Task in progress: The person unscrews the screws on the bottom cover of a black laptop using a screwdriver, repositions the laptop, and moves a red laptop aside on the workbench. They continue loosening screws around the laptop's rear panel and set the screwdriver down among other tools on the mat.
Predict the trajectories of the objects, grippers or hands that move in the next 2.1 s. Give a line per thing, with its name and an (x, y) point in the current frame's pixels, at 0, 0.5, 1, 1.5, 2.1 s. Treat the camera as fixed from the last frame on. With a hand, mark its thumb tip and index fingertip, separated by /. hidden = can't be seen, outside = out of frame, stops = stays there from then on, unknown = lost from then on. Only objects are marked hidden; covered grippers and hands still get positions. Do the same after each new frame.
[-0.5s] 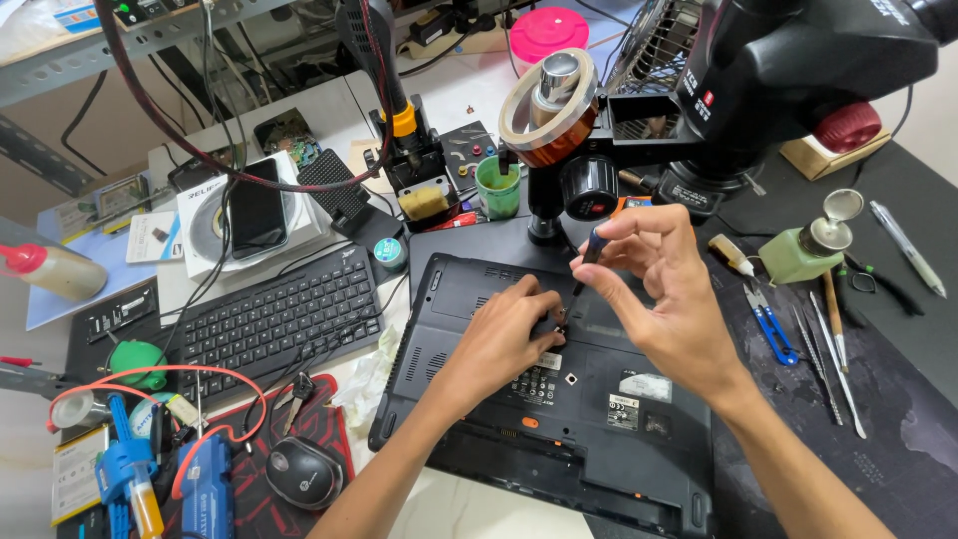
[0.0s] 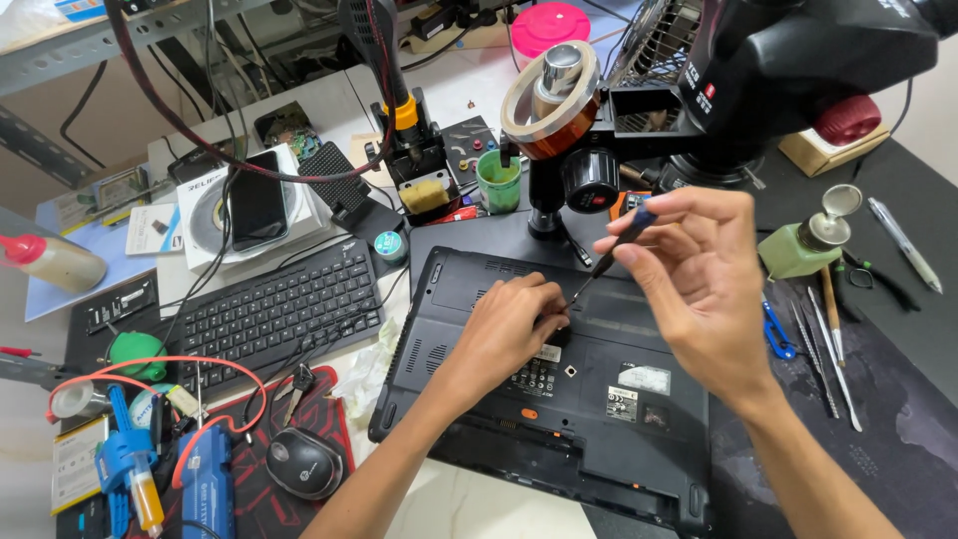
slim dark blue screwdriver: (608, 259) (822, 335) (832, 454) (860, 466) (856, 451)
left hand: (565, 323)/(556, 316) (584, 317)/(551, 321) (719, 386)/(695, 374) (759, 364)/(752, 355) (774, 379)/(791, 364)
right hand: (626, 256)/(658, 207) (831, 340)/(852, 293) (801, 440)/(807, 393) (837, 436)/(844, 392) (835, 424)/(848, 380)

